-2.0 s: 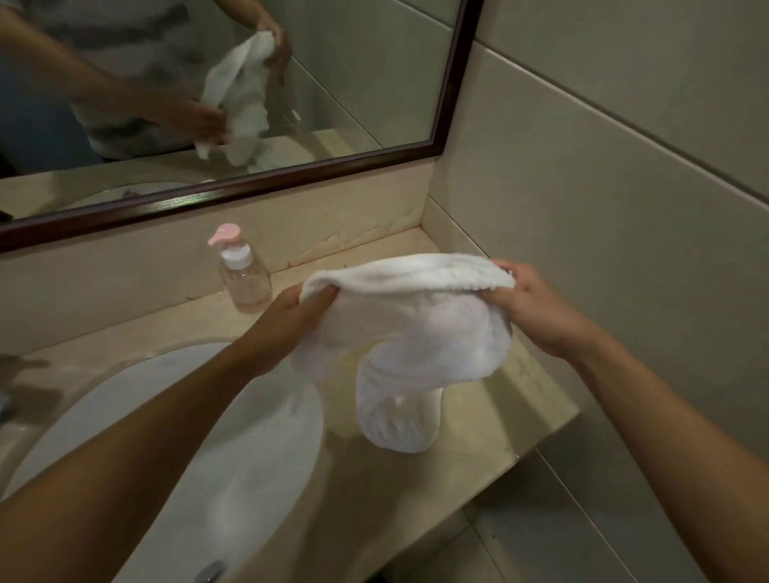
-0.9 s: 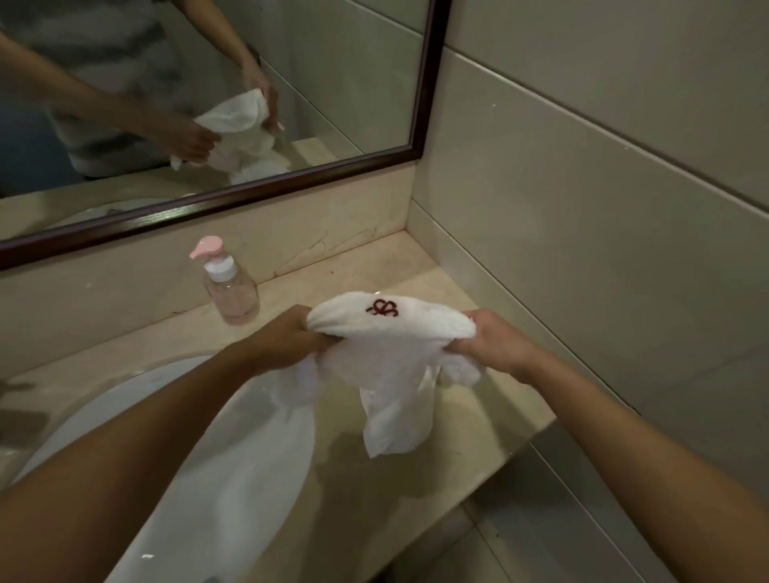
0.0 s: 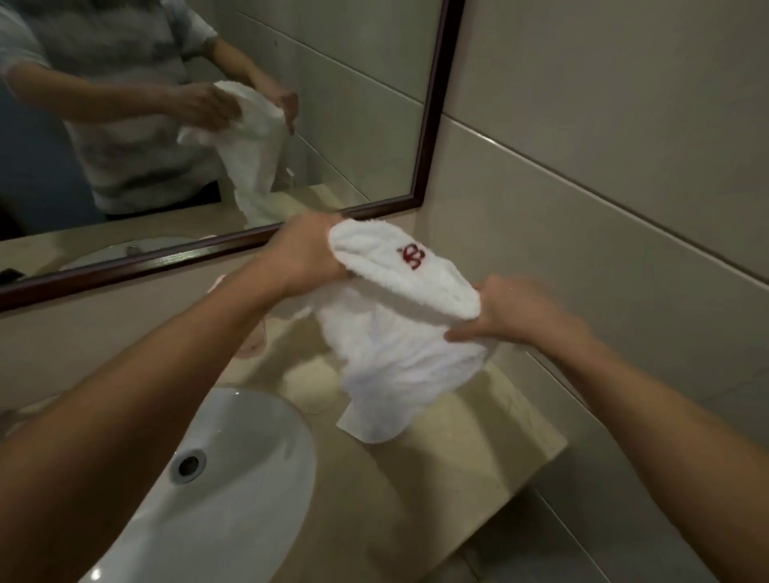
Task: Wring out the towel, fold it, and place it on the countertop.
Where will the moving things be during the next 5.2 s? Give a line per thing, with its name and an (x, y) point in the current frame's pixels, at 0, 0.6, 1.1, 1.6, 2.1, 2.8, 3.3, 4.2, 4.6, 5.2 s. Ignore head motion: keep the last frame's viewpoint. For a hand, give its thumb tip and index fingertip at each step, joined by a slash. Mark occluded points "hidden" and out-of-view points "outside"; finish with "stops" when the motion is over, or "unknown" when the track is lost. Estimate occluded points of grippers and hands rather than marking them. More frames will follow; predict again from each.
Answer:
white towel with red flower logo: (396, 331) (397, 345) (412, 296) (398, 477) (407, 465) (404, 467) (407, 468) (403, 464) stops
left hand: (373, 270)/(356, 254) (353, 273)/(350, 274) (353, 274)/(357, 268) (333, 457)/(308, 463) (352, 406)/(319, 402) (354, 381)/(362, 374) (343, 384)/(349, 384) (356, 378)/(350, 381) (341, 377)/(347, 381) (340, 357)/(337, 360)
right hand: (447, 333)/(471, 310) (451, 335)/(466, 319) (480, 314)/(487, 315) (453, 456)/(455, 437) (478, 434)/(491, 417) (484, 429)/(492, 417) (507, 428)/(508, 422) (472, 380)/(464, 378) (461, 385)/(462, 382) (469, 372)/(471, 371)

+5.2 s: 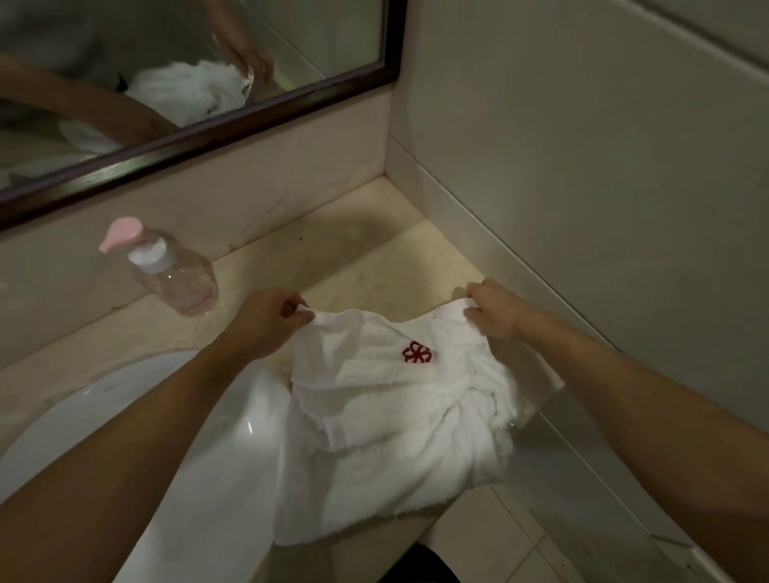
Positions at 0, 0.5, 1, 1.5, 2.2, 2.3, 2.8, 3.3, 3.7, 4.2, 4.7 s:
white towel with red flower logo: (394, 418) (410, 253) (385, 255) (376, 257) (398, 220) (412, 229) (338, 258) (383, 277) (359, 259) (355, 255) (338, 271)
left hand: (309, 309)/(306, 311) (165, 175)/(180, 173) (125, 166)/(141, 173) (107, 155)/(95, 142) outside/(57, 65) (171, 63)/(99, 60) (434, 57)/outside (332, 286)/(354, 188) (223, 172)/(248, 183) (306, 187)/(310, 141) (258, 189)/(246, 189)
right hand: (468, 305)/(470, 302) (649, 163)/(628, 168) (680, 92)/(648, 100) (664, 116)/(644, 129) unknown

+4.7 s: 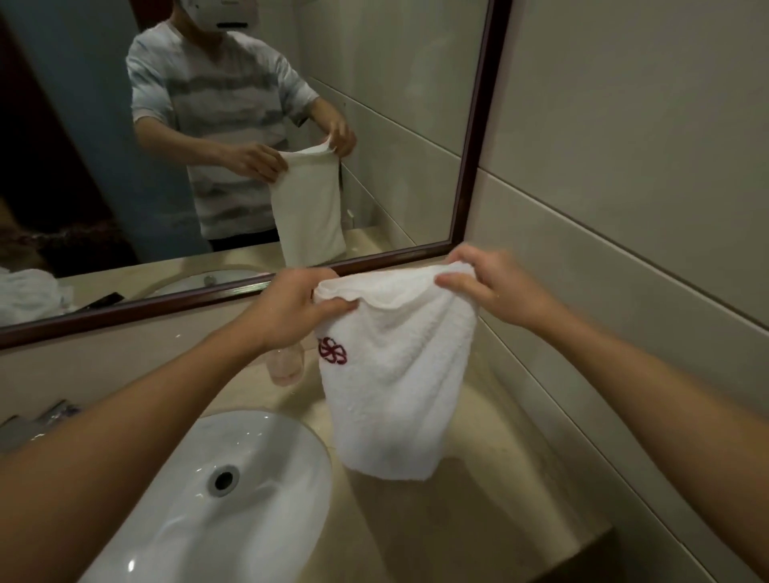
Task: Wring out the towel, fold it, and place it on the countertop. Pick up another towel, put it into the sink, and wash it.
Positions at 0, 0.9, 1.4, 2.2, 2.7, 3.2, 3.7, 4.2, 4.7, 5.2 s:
white towel with red flower logo: (392, 370) (413, 460) (410, 453) (407, 375) (406, 369) (420, 350) stops
left hand: (356, 299)/(350, 298) (363, 417)/(355, 413) (365, 389)/(347, 384) (362, 335)/(357, 343) (354, 343)/(346, 346) (258, 411)/(258, 414) outside outside outside outside
right hand: (435, 274)/(443, 266) (438, 404)/(438, 402) (423, 389)/(444, 390) (400, 322)/(415, 323) (409, 329)/(423, 322) (280, 414)/(284, 425) outside outside outside outside

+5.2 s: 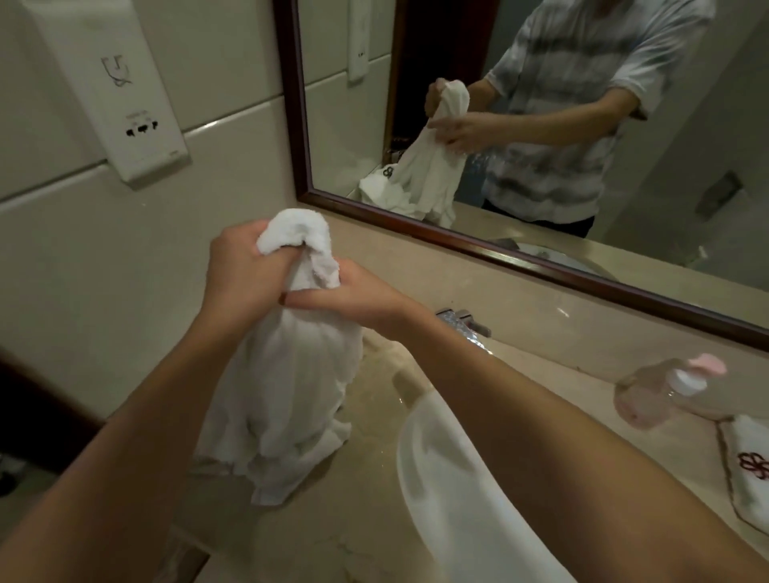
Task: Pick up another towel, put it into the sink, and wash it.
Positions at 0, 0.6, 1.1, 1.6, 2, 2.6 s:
white towel with dark logo: (288, 355) (316, 270) (466, 249) (762, 465) (706, 546) (724, 432)
left hand: (297, 240)/(302, 249) (296, 224)/(288, 252) (454, 208)/(467, 196) (600, 401)/(589, 394) (595, 435)/(610, 444) (649, 337)/(686, 366)
right hand: (286, 297)/(289, 279) (343, 173)/(329, 155) (486, 171)/(473, 172) outside/(749, 403) (689, 516)/(671, 472) (722, 380)/(722, 355)

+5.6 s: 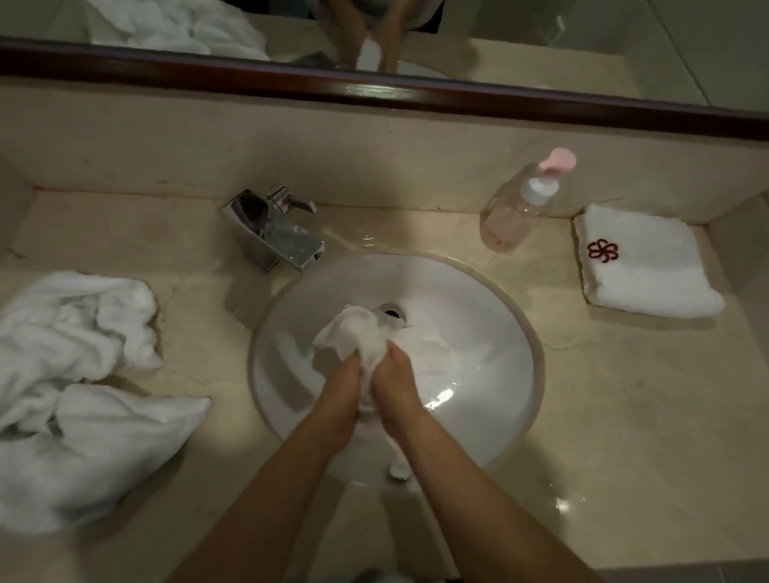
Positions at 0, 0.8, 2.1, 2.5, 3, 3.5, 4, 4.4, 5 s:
white towel with dark logo: (367, 349) (378, 361) (345, 388) (350, 398) (387, 378) (370, 394) (386, 370) (371, 396) (367, 381)
left hand: (366, 347)/(383, 350) (370, 356)/(393, 364) (337, 343)/(350, 359) (348, 352)/(362, 369) (306, 353)/(316, 346) (319, 397)/(336, 381) (356, 382)/(373, 368) (342, 376)/(340, 388) (354, 340)/(364, 359)
right hand: (376, 345)/(360, 351) (385, 356)/(366, 363) (347, 365)/(346, 373) (358, 362)/(350, 368) (484, 347)/(466, 352) (412, 400)/(413, 383) (409, 356)/(380, 378) (395, 343)/(379, 352) (382, 331)/(369, 348)

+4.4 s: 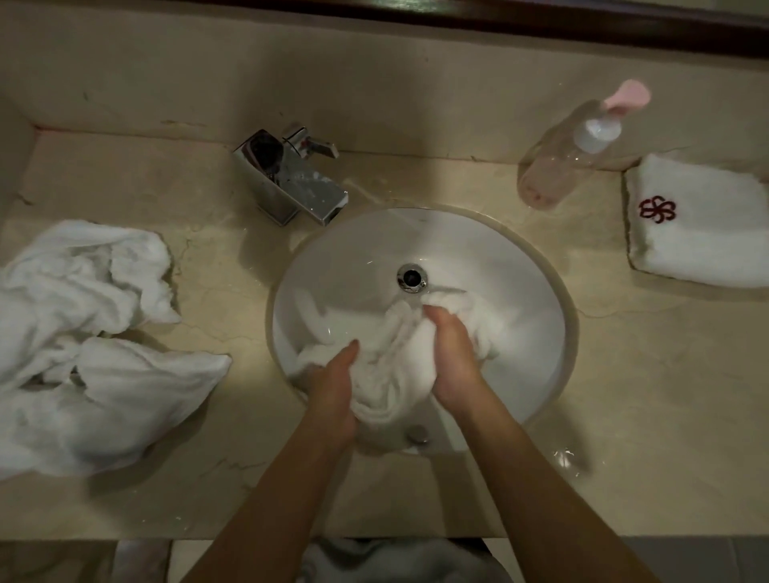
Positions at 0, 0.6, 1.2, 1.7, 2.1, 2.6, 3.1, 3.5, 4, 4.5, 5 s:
white towel with dark logo: (394, 358) (390, 343) (397, 338) (414, 351) (391, 336) (371, 347) (400, 353) (414, 365) (421, 345) (455, 311) (440, 308)
left hand: (365, 337)/(361, 349) (378, 300)/(387, 320) (382, 308)/(395, 323) (331, 323)/(358, 321) (394, 331)/(403, 333) (359, 301)/(372, 315) (401, 315)/(407, 326) (343, 340)/(356, 341) (356, 335)/(359, 344) (439, 306)/(417, 304) (365, 289)/(367, 276)
right hand: (421, 305)/(403, 313) (408, 292)/(391, 309) (431, 275)/(410, 292) (486, 333)/(470, 322) (401, 314)/(393, 337) (378, 310)/(373, 337) (420, 306)/(410, 325) (486, 344)/(463, 330) (477, 304)/(453, 298) (508, 298)/(470, 266) (552, 297)/(520, 287)

